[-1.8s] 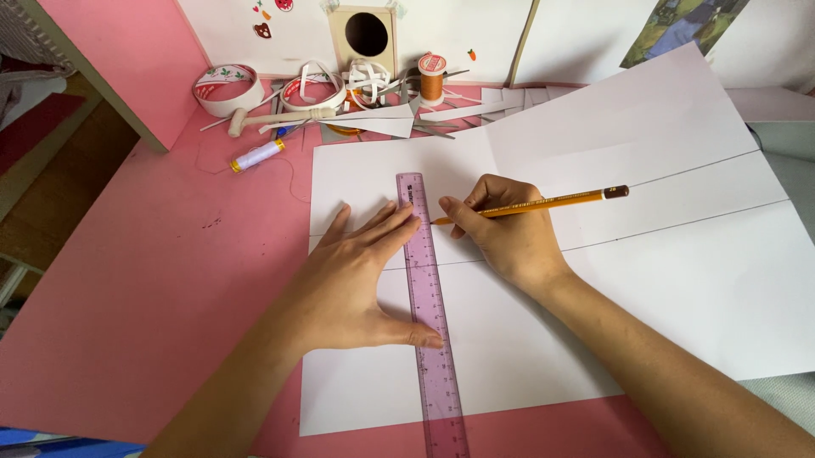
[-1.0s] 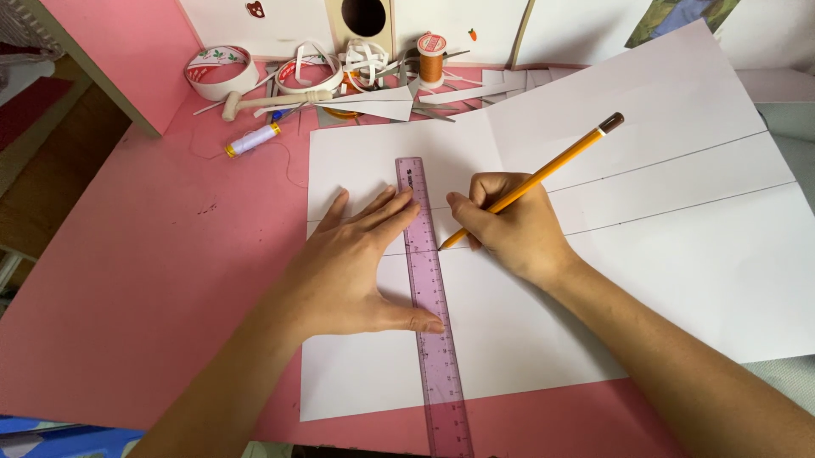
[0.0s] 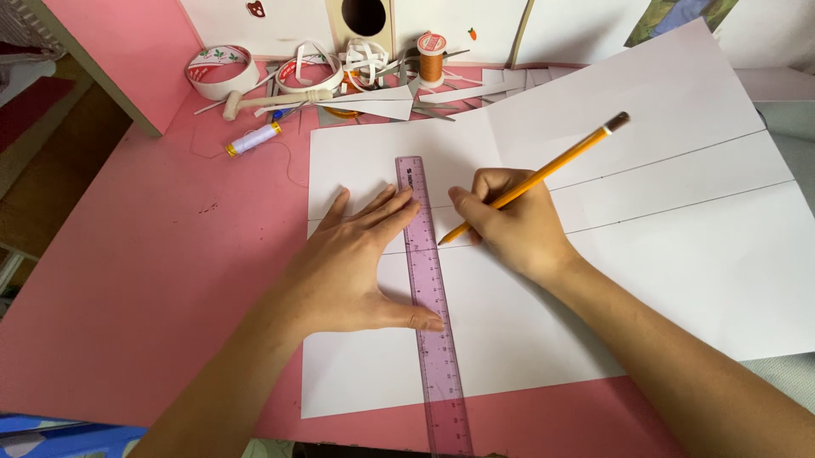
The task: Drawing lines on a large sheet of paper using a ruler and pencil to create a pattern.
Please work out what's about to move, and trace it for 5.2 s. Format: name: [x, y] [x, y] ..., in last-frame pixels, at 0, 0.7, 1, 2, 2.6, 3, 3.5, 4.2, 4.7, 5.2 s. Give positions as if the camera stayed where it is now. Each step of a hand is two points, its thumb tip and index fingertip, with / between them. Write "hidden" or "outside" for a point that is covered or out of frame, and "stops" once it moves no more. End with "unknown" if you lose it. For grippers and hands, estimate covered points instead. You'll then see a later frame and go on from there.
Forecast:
translucent pink ruler: [433, 319] [276, 352] [237, 402] [271, 402] [272, 401] [273, 400] [270, 400] [269, 402] [268, 402] [275, 398]
orange pencil: [534, 179] [572, 196] [561, 194] [571, 428] [556, 410] [558, 410] [558, 416] [562, 418] [562, 419] [601, 360]
left hand: [438, 331]/[417, 198] [341, 391]/[386, 372] [325, 398]/[364, 381] [346, 404]/[409, 374] stops
right hand: [454, 186]/[488, 219] [511, 134]/[478, 166] [498, 138]/[472, 173] [468, 389]/[447, 364] [470, 409]/[450, 365] [469, 413]/[449, 363] [468, 409]/[445, 362] [468, 406]/[446, 362] [466, 406]/[445, 362] [547, 309]/[499, 321]

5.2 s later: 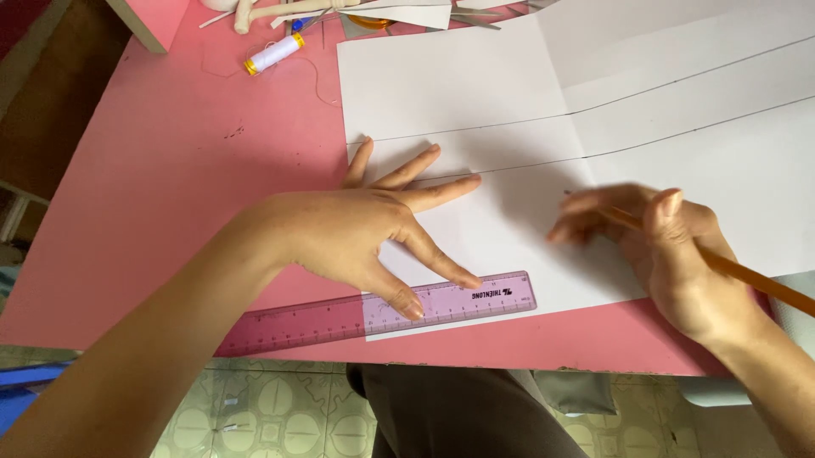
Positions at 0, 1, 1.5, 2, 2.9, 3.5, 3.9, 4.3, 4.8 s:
translucent pink ruler: [339, 318] [339, 316] [339, 317] [339, 316] [341, 316] [368, 278] [405, 282] [512, 286] [516, 281]
orange pencil: [707, 258] [718, 287] [722, 287] [725, 285] [736, 278] [733, 273] [723, 176] [621, 131] [625, 128]
left hand: [417, 317]/[471, 291] [415, 313]/[473, 291] [417, 313]/[474, 291] [416, 315]/[472, 291] [416, 311]/[474, 289] [444, 223]/[503, 205] [441, 268]/[474, 171] [540, 300]/[488, 162] [535, 317]/[503, 167]
right hand: [652, 206]/[572, 233] [542, 276]/[577, 314] [542, 274]/[575, 315] [543, 274]/[579, 314] [545, 272]/[590, 310] [559, 260]/[607, 300] [552, 194]/[577, 197] [510, 133]/[535, 157] [517, 127]/[543, 160]

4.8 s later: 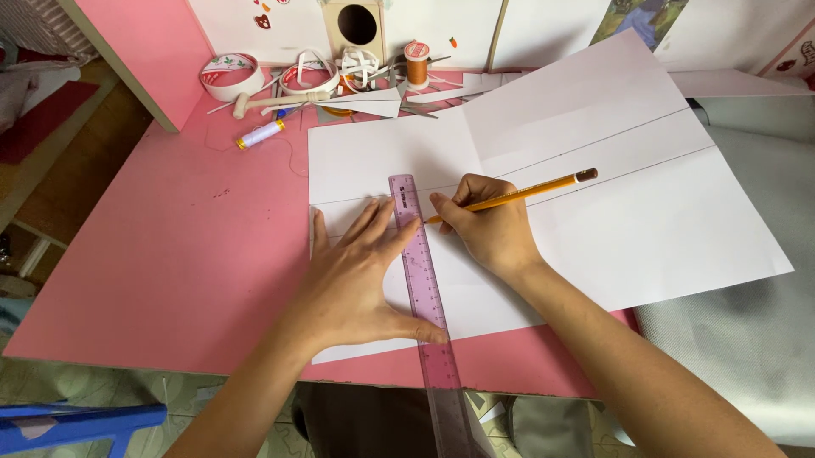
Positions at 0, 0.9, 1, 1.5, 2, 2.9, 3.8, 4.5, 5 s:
translucent pink ruler: [428, 316] [430, 319] [430, 320] [430, 320] [432, 320] [430, 319] [433, 330] stops
orange pencil: [512, 197] [511, 197] [514, 196] [512, 196] [514, 197] [513, 197] [539, 261] [565, 292] [569, 340]
right hand: [434, 195]/[454, 220] [436, 198]/[458, 221] [439, 197]/[458, 221] [436, 195]/[456, 220] [437, 197]/[457, 221] [436, 197]/[454, 221] [451, 259]/[478, 284] [468, 295]/[500, 324] [477, 277]/[460, 279]

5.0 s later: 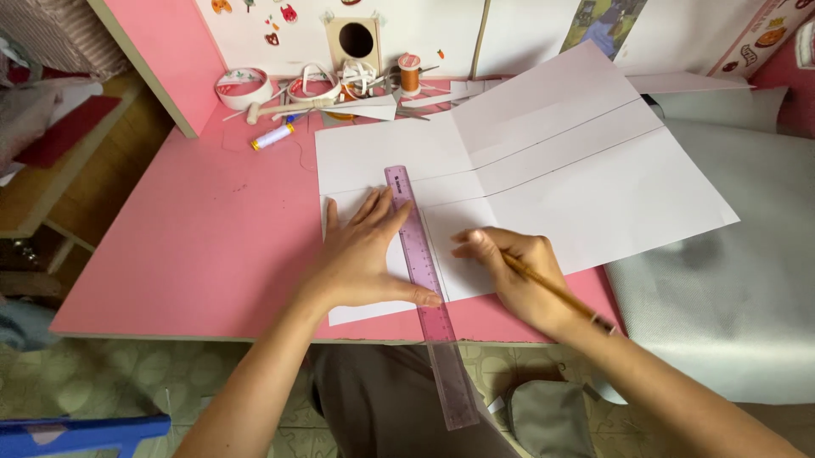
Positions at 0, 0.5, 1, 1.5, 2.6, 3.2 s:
translucent pink ruler: [428, 293] [391, 291] [313, 316] [302, 328] [327, 307] [415, 318]
orange pencil: [545, 285] [559, 310] [589, 314] [604, 310] [753, 282] [730, 240]
large white paper sheet: [483, 187] [483, 187] [480, 184] [477, 191] [587, 218] [564, 211]
left hand: [440, 305]/[407, 204] [384, 236]/[370, 199] [349, 249]/[359, 202] [324, 241]/[304, 201] [386, 276]/[411, 267] [444, 366]/[457, 352]
right hand: [466, 237]/[452, 243] [507, 296]/[509, 253] [547, 292]/[531, 257] [581, 264]/[564, 260] [760, 251]/[723, 236] [738, 217]/[710, 191]

